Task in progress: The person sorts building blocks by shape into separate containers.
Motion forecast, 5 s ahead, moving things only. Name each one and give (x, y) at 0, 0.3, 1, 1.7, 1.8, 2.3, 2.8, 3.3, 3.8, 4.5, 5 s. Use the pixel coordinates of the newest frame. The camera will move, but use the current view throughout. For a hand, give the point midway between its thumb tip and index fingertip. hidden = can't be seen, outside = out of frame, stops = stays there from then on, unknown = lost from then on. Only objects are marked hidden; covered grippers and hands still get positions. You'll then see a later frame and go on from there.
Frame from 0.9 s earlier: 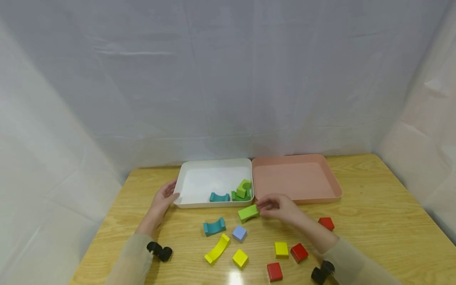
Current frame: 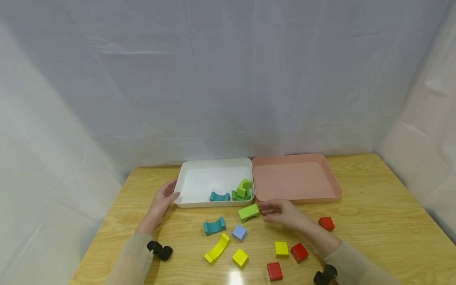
lime green bridge block: (249, 212) (249, 212) (246, 215) (243, 218) (243, 218) (243, 218) (243, 218) (244, 217) (243, 217) (241, 209) (238, 201)
right hand: (253, 208) (252, 208) (249, 211) (245, 217) (245, 217) (245, 217) (245, 217) (245, 216) (245, 214) (243, 206) (241, 198)

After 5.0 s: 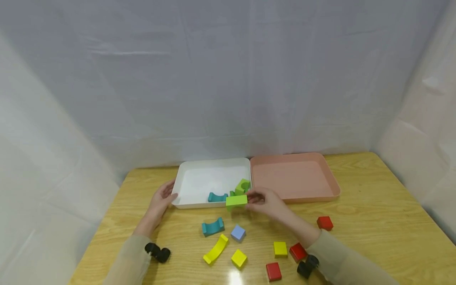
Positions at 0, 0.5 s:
right hand: (239, 199) (237, 190)

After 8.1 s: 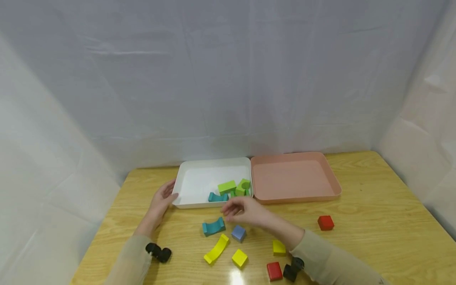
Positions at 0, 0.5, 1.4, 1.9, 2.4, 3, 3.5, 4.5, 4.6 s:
right hand: (219, 213) (218, 222) (215, 230) (216, 231) (216, 233) stops

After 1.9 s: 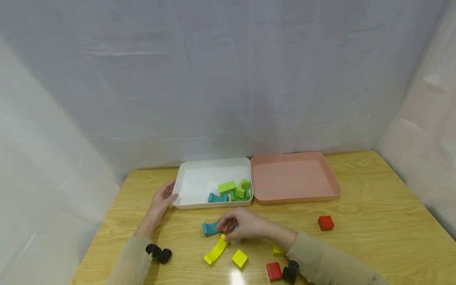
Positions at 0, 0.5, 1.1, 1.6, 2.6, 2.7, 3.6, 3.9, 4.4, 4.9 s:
yellow curved block: (217, 250) (217, 250) (217, 250) (217, 250) (217, 251) (217, 251) (218, 247) (218, 247) (218, 244) (217, 239)

